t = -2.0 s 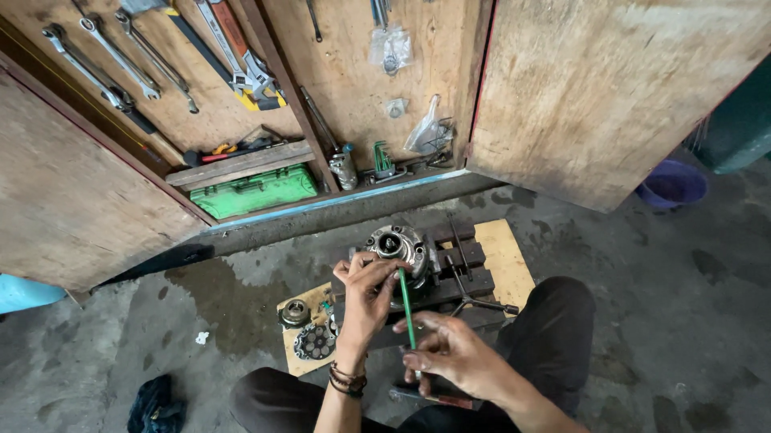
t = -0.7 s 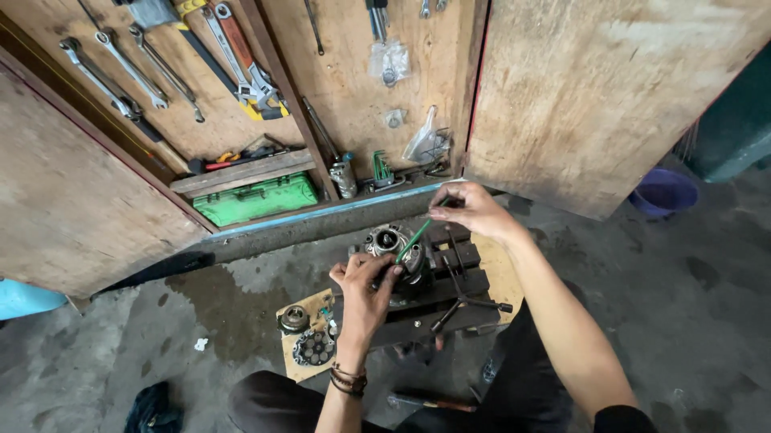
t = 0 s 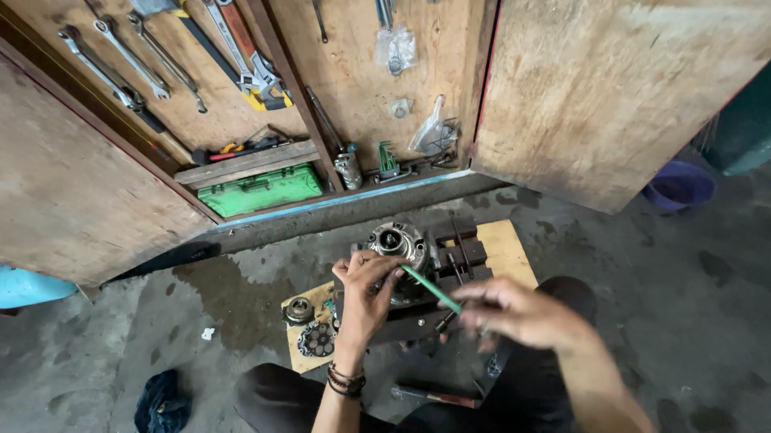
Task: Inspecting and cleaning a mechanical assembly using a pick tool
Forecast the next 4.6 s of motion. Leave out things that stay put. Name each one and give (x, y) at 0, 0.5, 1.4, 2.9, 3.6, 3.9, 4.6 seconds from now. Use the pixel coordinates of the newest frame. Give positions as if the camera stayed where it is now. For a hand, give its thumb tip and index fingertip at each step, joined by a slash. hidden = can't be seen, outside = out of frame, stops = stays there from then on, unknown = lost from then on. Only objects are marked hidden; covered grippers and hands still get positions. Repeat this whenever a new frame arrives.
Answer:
green L-shaped hex key: (434, 290) (405, 308) (386, 304) (412, 226) (429, 297) (452, 288) (490, 243)
left hand: (405, 269)/(410, 263) (403, 275)/(412, 267) (407, 278)/(415, 266) (401, 263)/(396, 258) (406, 272)/(408, 259) (409, 282)/(414, 264) (416, 252)/(413, 234)
right hand: (462, 319)/(447, 301) (408, 361)/(396, 334) (370, 349)/(365, 329) (421, 193)/(419, 190) (445, 333)/(449, 341) (466, 330)/(464, 333) (493, 287)/(483, 291)

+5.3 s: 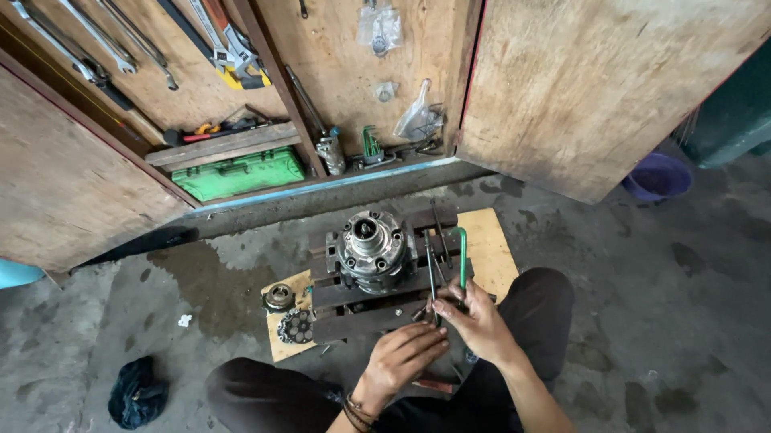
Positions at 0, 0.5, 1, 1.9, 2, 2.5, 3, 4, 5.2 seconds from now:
green L-shaped hex key: (463, 260) (478, 296) (510, 284) (567, 298) (580, 299) (599, 286) (583, 254) (491, 152) (452, 166)
long dark bolt: (431, 274) (434, 281) (451, 278) (463, 285) (468, 293) (500, 317) (502, 299) (480, 238) (451, 232)
left hand: (439, 354)/(447, 340) (437, 282)/(447, 278) (463, 311)/(459, 297) (486, 318)/(484, 286) (464, 306)/(465, 283) (448, 324)/(477, 308) (460, 325)/(470, 320) (481, 357)/(486, 345) (485, 372)/(491, 360)
right hand: (438, 307)/(449, 300) (448, 325)/(447, 312) (468, 326)/(491, 321) (523, 338)/(541, 334) (535, 340)/(550, 333) (562, 331)/(569, 321) (547, 298)/(556, 289) (470, 196)/(482, 186) (446, 202)/(456, 191)

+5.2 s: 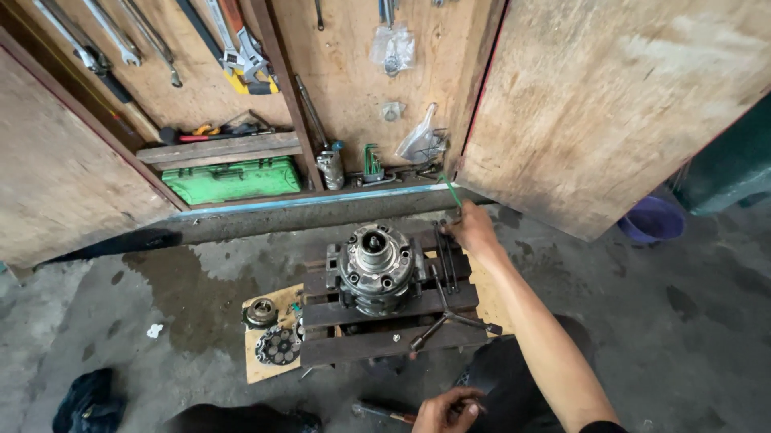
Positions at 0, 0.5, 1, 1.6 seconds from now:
green L-shaped hex key: (454, 195) (459, 191) (441, 259) (421, 280)
left hand: (472, 409)/(479, 396) (373, 375)/(370, 344) (352, 310)/(349, 222) (379, 305)/(330, 244)
right hand: (445, 230)/(456, 220) (465, 206)/(467, 227) (463, 277)/(467, 288) (440, 294)/(448, 310)

